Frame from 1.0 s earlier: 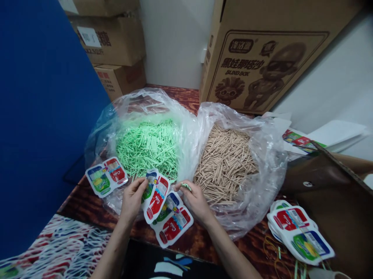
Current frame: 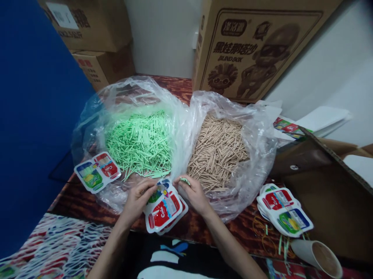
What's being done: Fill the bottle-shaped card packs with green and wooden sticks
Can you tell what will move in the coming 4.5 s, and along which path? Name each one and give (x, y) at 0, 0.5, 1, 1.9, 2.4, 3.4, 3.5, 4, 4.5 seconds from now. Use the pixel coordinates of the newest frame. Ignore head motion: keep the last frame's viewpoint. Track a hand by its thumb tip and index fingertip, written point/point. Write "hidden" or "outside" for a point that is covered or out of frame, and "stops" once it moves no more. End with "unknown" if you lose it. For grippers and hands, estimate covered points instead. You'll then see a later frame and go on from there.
bottle-shaped cola card pack: (163, 206) (176, 209) (173, 208) (181, 205) (191, 206) (195, 197) (194, 211) (195, 200) (191, 203)
small bunch of green sticks: (185, 181) (192, 182) (191, 181) (197, 176) (207, 173) hidden hidden hidden hidden
left hand: (158, 187)/(160, 188) (170, 190)/(172, 191) (168, 190)/(171, 191) (176, 187)/(179, 189) (188, 186)/(190, 188) (190, 199)/(190, 190) (190, 209)/(189, 204) (198, 199)/(189, 204) (197, 201)/(191, 203)
right hand: (179, 182)/(175, 185) (186, 183)/(182, 185) (184, 182)/(181, 184) (191, 176)/(185, 178) (207, 166)/(206, 167) (203, 185)/(197, 176) (196, 194)/(188, 190) (198, 192)/(194, 185) (195, 195)/(200, 208)

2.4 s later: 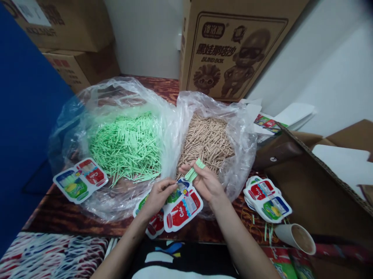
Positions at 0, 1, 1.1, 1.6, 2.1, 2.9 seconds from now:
bottle-shaped cola card pack: (181, 205) (185, 196) (184, 210) (185, 199) (181, 202) (171, 198)
left hand: (177, 185)/(180, 188) (180, 198)/(180, 189) (180, 208)/(179, 203) (187, 197)/(180, 203) (186, 199)/(181, 201) (173, 194)/(171, 198)
right hand: (194, 164)/(193, 165) (191, 183)/(185, 175) (185, 193)/(177, 189) (187, 190)/(183, 184) (185, 194)/(190, 206) (185, 174)/(181, 172)

